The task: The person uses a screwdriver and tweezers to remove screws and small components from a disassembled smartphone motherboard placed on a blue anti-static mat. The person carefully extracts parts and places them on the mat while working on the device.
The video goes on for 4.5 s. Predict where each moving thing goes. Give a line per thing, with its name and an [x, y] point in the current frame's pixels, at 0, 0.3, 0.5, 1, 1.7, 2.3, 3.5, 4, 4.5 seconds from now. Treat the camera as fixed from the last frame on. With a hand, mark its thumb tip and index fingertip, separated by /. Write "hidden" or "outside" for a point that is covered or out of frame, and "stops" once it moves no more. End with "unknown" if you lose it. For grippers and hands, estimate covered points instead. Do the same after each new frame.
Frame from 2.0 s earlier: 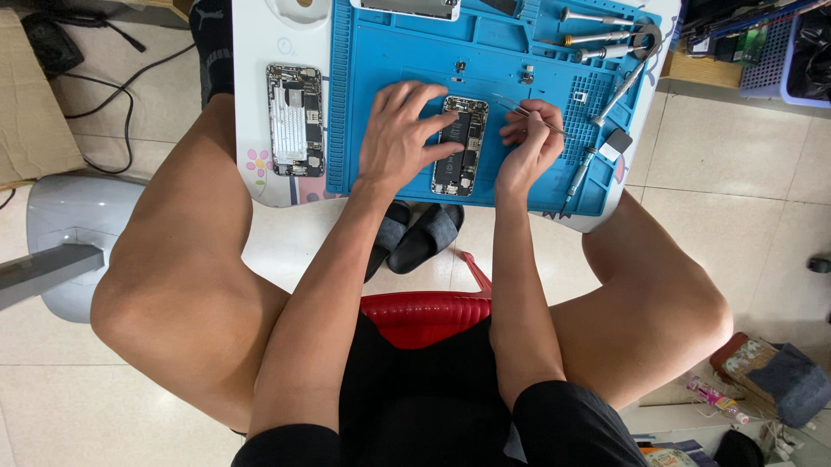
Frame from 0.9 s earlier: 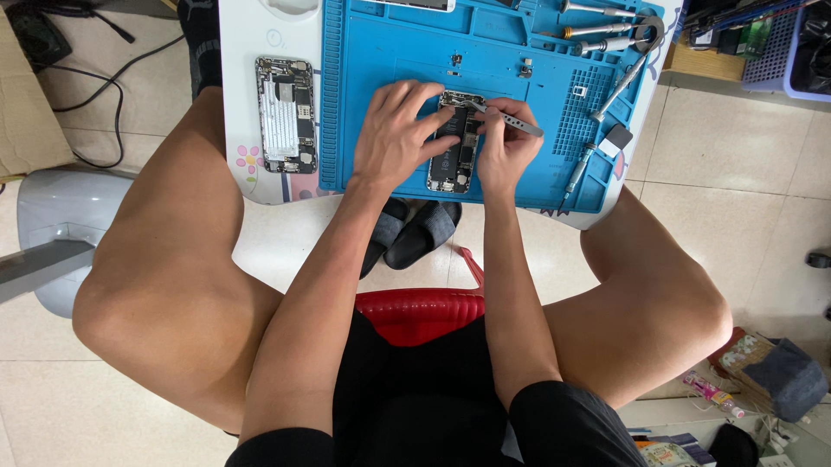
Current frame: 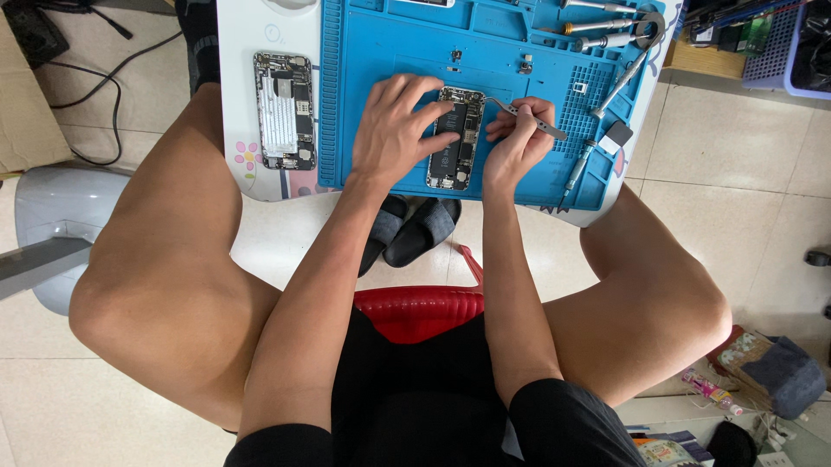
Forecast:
curved metal tweezers: [530, 119] [529, 119] [529, 120] [510, 111] [500, 112] stops
right hand: [530, 109]/[512, 108] [534, 111]/[514, 111] [533, 111]/[512, 113] [507, 101]/[492, 102] [494, 103]/[484, 97] stops

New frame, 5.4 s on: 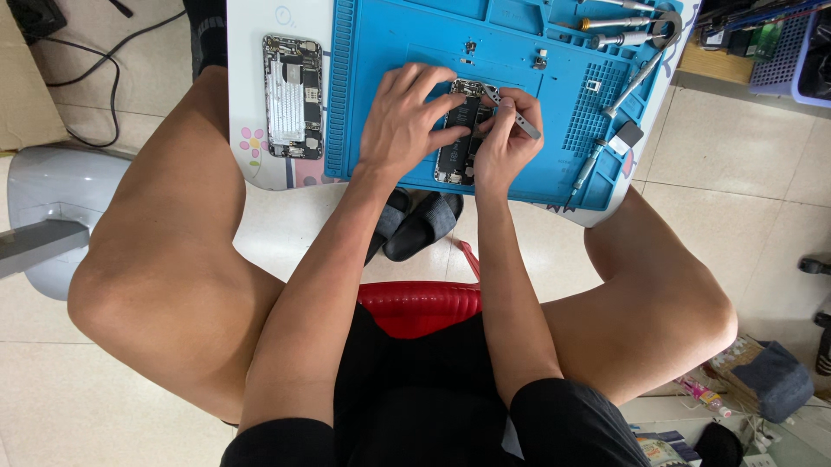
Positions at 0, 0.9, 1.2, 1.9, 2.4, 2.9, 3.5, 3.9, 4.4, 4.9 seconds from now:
curved metal tweezers: [513, 113] [522, 112] [554, 102] [583, 122] [577, 132] [549, 159] stops
light blue precision screwdriver: [587, 169] [587, 169] [587, 169] [587, 169] [587, 169] [587, 169] [608, 166] [561, 100] [516, 81] [498, 78]
right hand: [511, 102]/[498, 96] [513, 101]/[499, 98] [534, 97]/[533, 91] [552, 124]/[558, 117] [550, 131]/[551, 122] [622, 145]/[625, 141] [607, 153]/[617, 139] [544, 92]/[572, 63] [518, 80]/[542, 57] [504, 80]/[521, 52]

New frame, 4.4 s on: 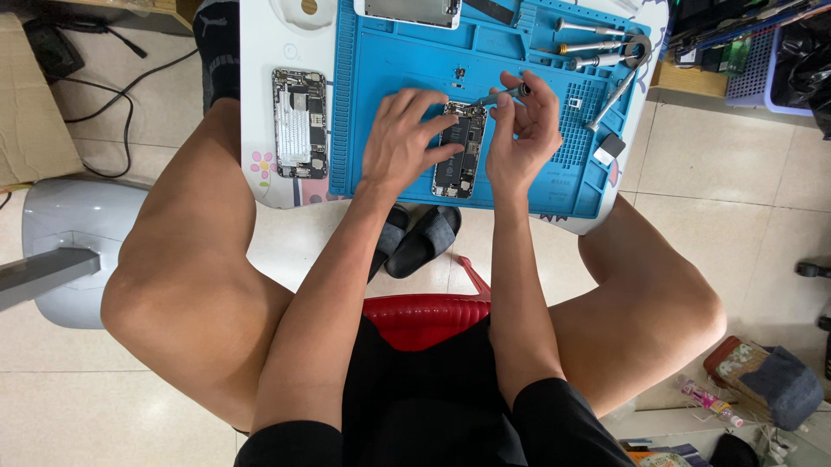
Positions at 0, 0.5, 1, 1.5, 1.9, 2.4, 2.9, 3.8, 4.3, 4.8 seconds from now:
light blue precision screwdriver: [501, 96] [484, 94] [474, 94] [472, 89] [474, 90] [477, 91] [475, 91] [488, 89] [480, 87] [480, 85]
right hand: [505, 98]/[525, 78] [493, 99]/[506, 74] [485, 99]/[496, 77] [479, 99]/[485, 75] [477, 95]/[492, 69] [475, 100]/[496, 78] [472, 90]/[486, 78] [486, 97]/[501, 85] [484, 94]/[490, 78] [482, 95]/[496, 71]

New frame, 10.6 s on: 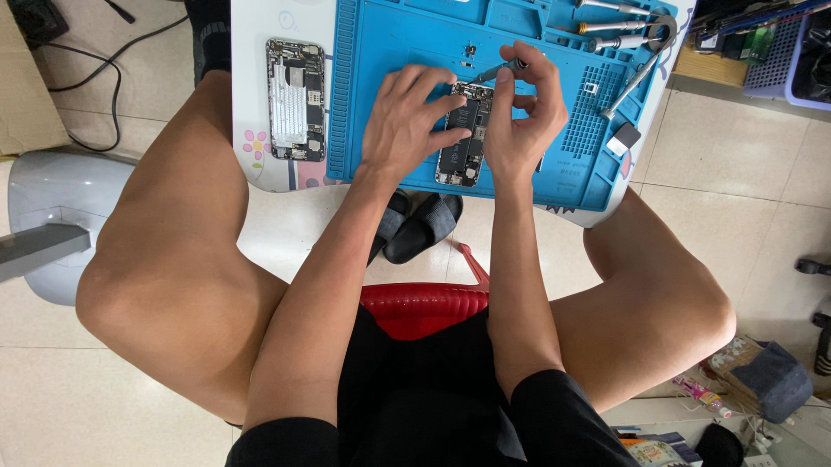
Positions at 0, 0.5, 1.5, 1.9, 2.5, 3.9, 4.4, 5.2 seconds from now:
curved metal tweezers: [561, 154] [561, 154] [561, 154] [561, 154] [581, 114] [552, 97] [548, 98] [558, 97]
light blue precision screwdriver: [497, 71] [514, 71] [498, 54] [440, 73] stops
left hand: [465, 136]/[460, 102] [465, 135]/[460, 102] [506, 68]/[513, 79] [449, 80]/[448, 62] stops
right hand: [508, 73]/[513, 52] [532, 73]/[549, 52] [496, 100]/[516, 93] [544, 118]/[567, 115] [548, 95]/[551, 88] [524, 95]/[516, 84] [520, 96]/[515, 84] [535, 97]/[526, 87]

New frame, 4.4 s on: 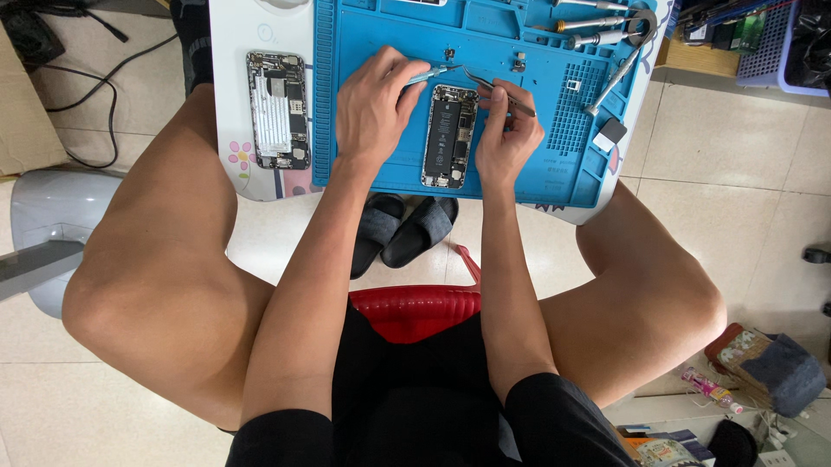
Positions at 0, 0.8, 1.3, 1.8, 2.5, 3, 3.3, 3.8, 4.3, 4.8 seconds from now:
curved metal tweezers: [503, 96] [513, 95] [508, 93] [507, 93] [515, 90] [504, 74] [502, 73] [501, 73] [526, 93] [499, 116]
light blue precision screwdriver: [418, 78] [418, 79] [419, 80] [418, 80] [418, 64] [416, 56] stops
left hand: [428, 79]/[426, 67] [426, 80]/[426, 70] [426, 82]/[426, 71] [426, 81]/[426, 71] [420, 74]/[419, 59] [410, 68]/[413, 57] [410, 67]/[413, 56] [412, 68]/[415, 55] [409, 73]/[423, 77] [441, 92]/[420, 78]
right hand: [498, 95]/[493, 84] [512, 96]/[505, 87] [511, 93]/[498, 86] [509, 92]/[498, 87] [514, 89]/[505, 81] [502, 73]/[494, 65] [500, 73]/[491, 64] [496, 76]/[492, 62] [530, 95]/[516, 81] [489, 111]/[489, 90]

